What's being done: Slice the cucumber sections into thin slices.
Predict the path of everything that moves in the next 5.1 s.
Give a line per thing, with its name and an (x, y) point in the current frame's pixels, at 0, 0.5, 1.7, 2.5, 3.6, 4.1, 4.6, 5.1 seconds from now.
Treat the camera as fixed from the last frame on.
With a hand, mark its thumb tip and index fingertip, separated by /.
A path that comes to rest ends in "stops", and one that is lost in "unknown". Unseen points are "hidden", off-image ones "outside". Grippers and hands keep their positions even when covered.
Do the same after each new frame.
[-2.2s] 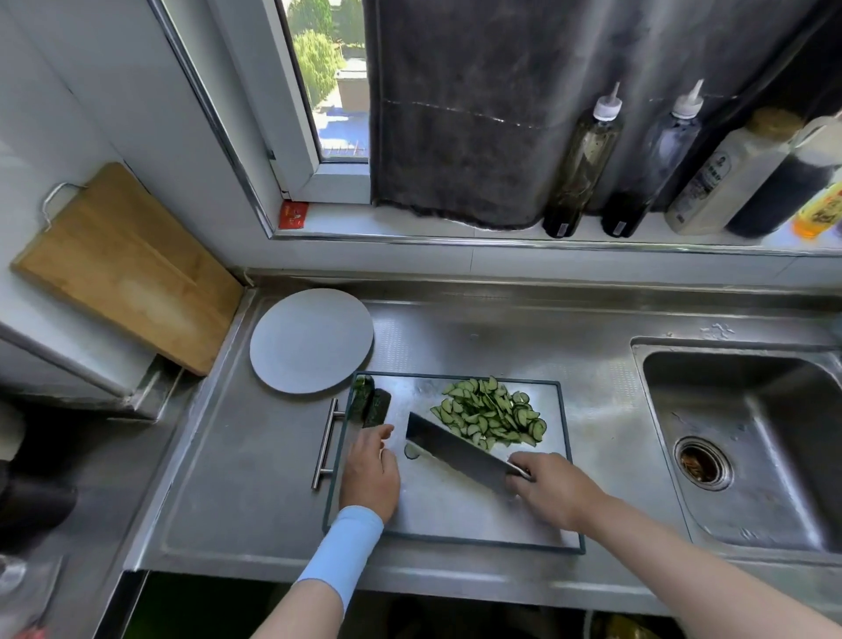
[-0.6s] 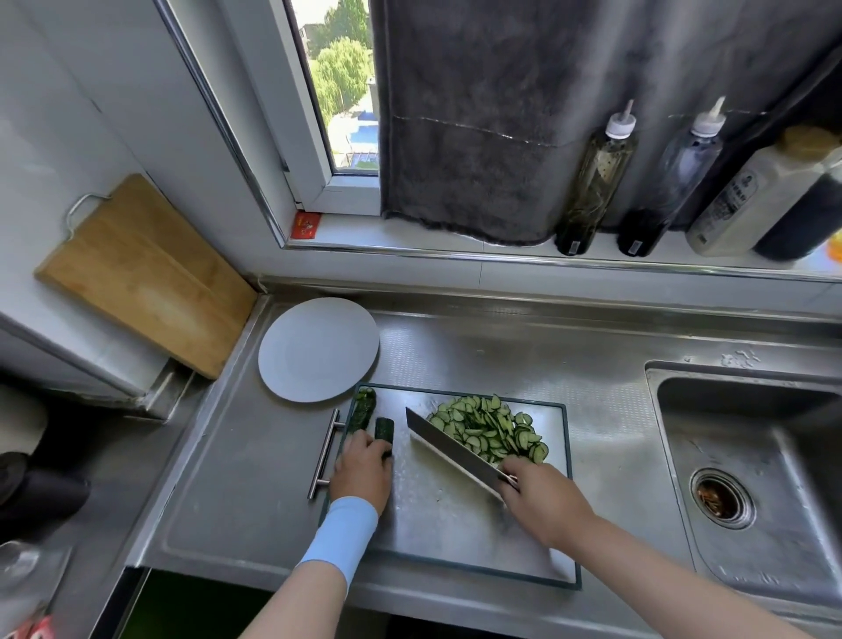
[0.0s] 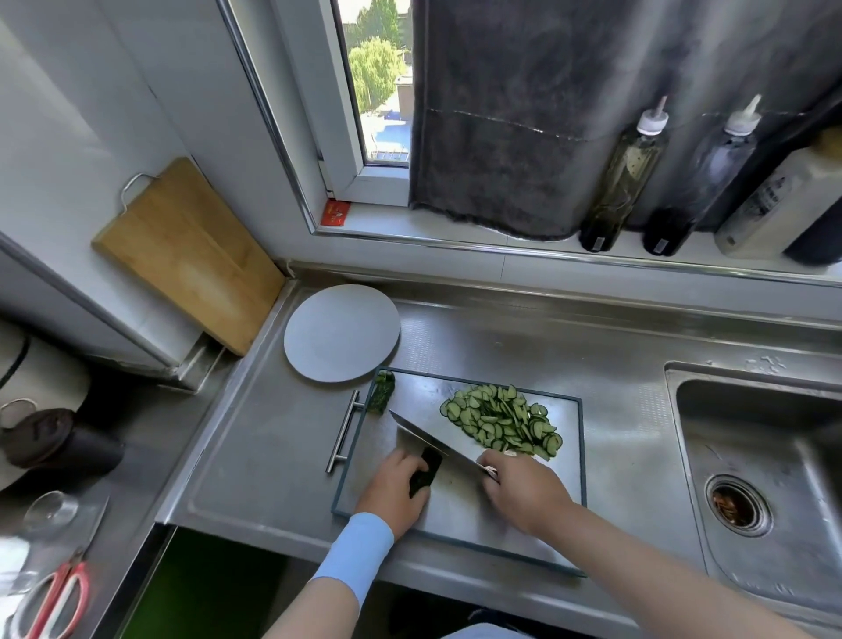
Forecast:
steel cleaver knife: (443, 447) (439, 454) (440, 448) (446, 462) (428, 447) (448, 467) (424, 447) (447, 468)
right hand: (486, 470)/(476, 463) (491, 487)/(480, 490) (490, 483)/(494, 502) (498, 498)/(492, 516) (480, 485)/(475, 501) (499, 501)/(500, 516) (475, 483)/(479, 501) (498, 503)/(497, 519)

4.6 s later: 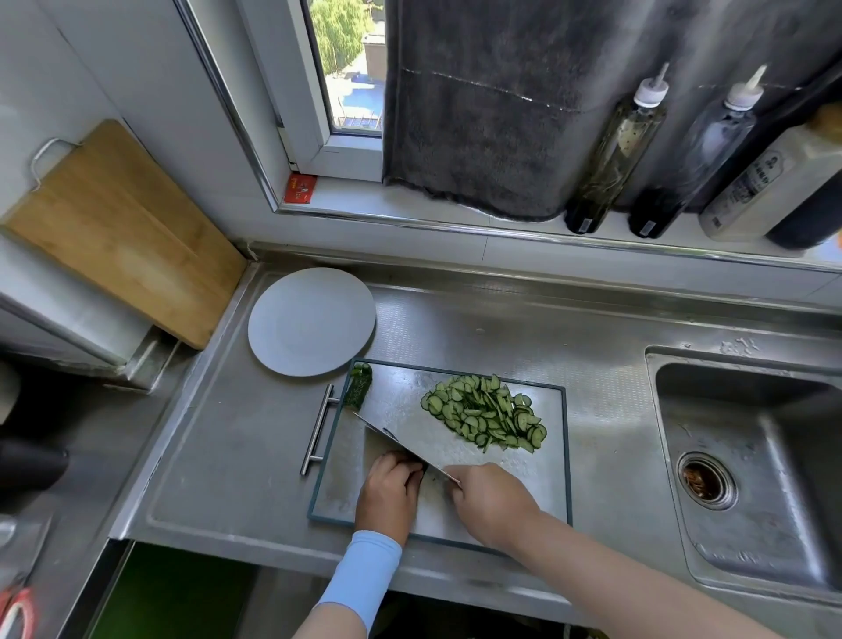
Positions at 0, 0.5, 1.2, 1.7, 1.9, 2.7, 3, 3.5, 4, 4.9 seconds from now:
steel cleaver knife: (407, 448) (430, 470) (412, 465) (406, 455) (398, 452) (405, 457) (405, 459) (413, 468) stops
right hand: (461, 484)/(466, 504) (485, 504)/(484, 522) (470, 500)/(463, 511) (460, 486)/(452, 500) (451, 483)/(443, 493) (464, 491)/(456, 507) (462, 491)/(455, 504) (467, 497)/(463, 515) (466, 497)/(461, 513) (475, 507)/(471, 522)

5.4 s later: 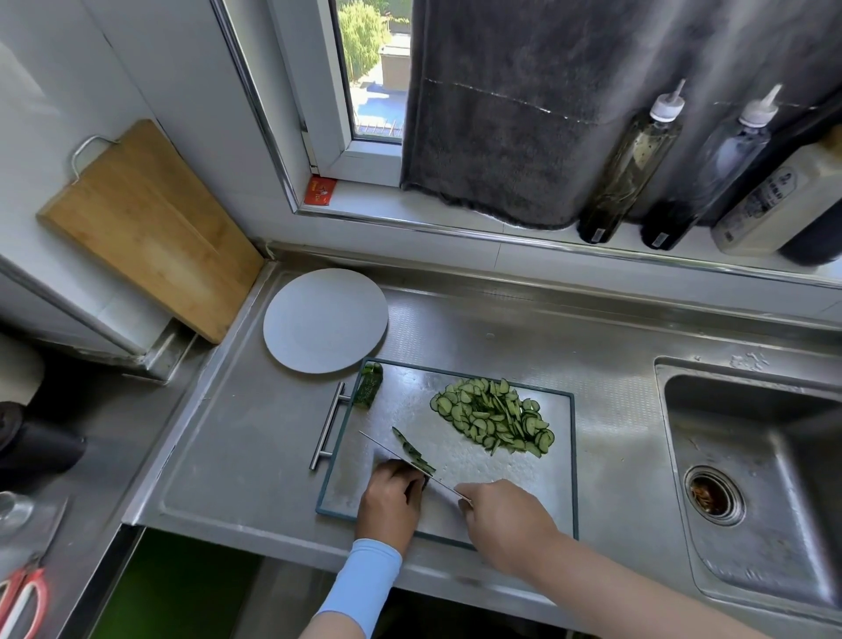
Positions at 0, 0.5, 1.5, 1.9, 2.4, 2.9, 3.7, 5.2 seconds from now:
right hand: (471, 499)/(474, 519) (478, 509)/(472, 524) (479, 514)/(474, 528) (469, 507)/(472, 525) (476, 512)/(470, 524) (471, 515)/(471, 531) (471, 517)/(466, 532) (474, 520)/(478, 542)

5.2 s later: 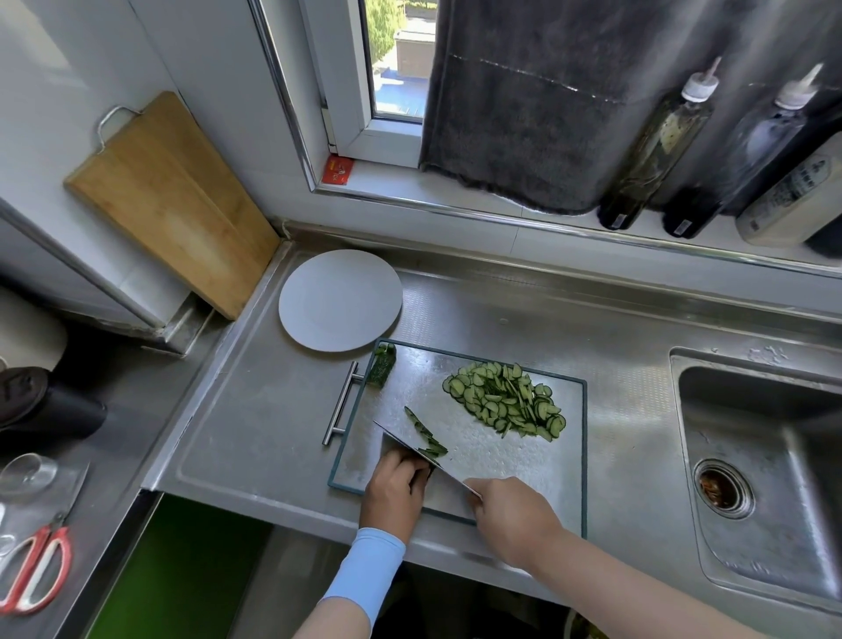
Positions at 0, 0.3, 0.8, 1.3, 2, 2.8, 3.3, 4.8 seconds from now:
steel cleaver knife: (428, 460) (425, 460) (423, 460) (417, 461) (419, 461) (411, 462) (419, 479) (500, 430)
dark green cucumber section: (417, 470) (417, 471) (417, 474) (414, 477) (410, 479) (408, 482) (355, 474) hidden
small batch of thin cucumber slices: (426, 433) (426, 433) (426, 433) (426, 433) (426, 433) (426, 433) (426, 433) (485, 401)
left hand: (423, 478)/(424, 469) (422, 476)/(424, 467) (420, 481)/(424, 470) (420, 480)/(423, 470) (418, 481)/(419, 473) (414, 482)/(416, 470) (359, 474)/(361, 471) (473, 410)/(488, 393)
right hand: (484, 498)/(488, 519) (477, 498)/(482, 518) (483, 502)/(484, 518) (468, 499)/(463, 516) (477, 507)/(475, 522) (464, 500)/(468, 516) (467, 511)/(481, 536) (559, 452)/(533, 435)

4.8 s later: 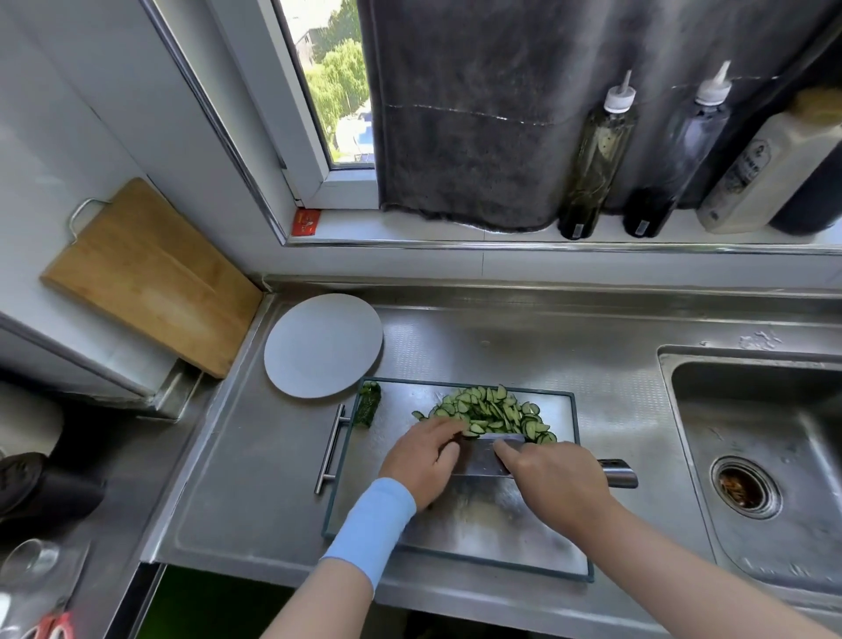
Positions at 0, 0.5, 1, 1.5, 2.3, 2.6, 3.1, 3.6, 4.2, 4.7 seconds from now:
steel cleaver knife: (484, 458) (478, 456) (466, 462) (434, 472) (417, 490) (418, 489) (419, 487) (416, 489) (423, 493) (405, 480)
dark green cucumber section: hidden (428, 499) (428, 499) (421, 503) (414, 508) stops
small batch of thin cucumber slices: (467, 430) (460, 427) (450, 429) hidden hidden hidden hidden hidden hidden hidden
left hand: (453, 441)/(468, 420) (448, 437)/(462, 418) (377, 430)/(385, 419) (425, 513)/(425, 503) (423, 504)/(425, 492) (425, 507)/(427, 493) (422, 507)/(426, 497) stops
right hand: (545, 474)/(518, 459) (533, 458)/(499, 438) (531, 474)/(509, 469) (481, 501)/(488, 527) (473, 519)/(476, 527) (474, 516)/(478, 525) (476, 516)/(476, 528) (475, 518)/(477, 533) (482, 524)/(485, 536) (460, 509)/(462, 524)

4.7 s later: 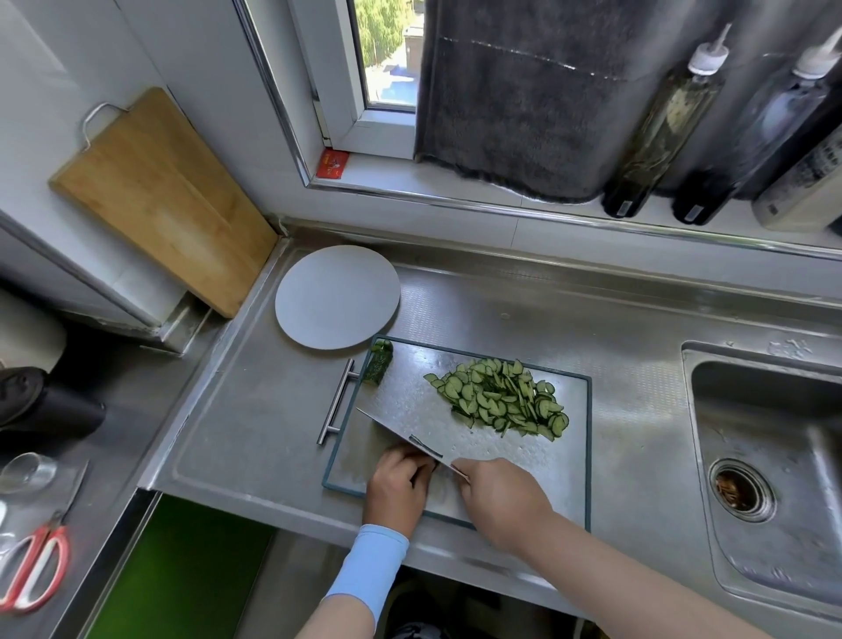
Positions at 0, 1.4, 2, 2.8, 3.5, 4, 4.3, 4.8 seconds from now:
steel cleaver knife: (413, 441) (427, 461) (416, 446) (413, 445) (431, 462) (419, 454) (431, 461) (419, 444)
right hand: (467, 476)/(467, 490) (487, 497)/(490, 512) (470, 484)/(471, 504) (466, 482)/(470, 506) (486, 498)/(490, 521) (473, 491)/(483, 515) (484, 497)/(492, 520) (471, 484)/(480, 507)

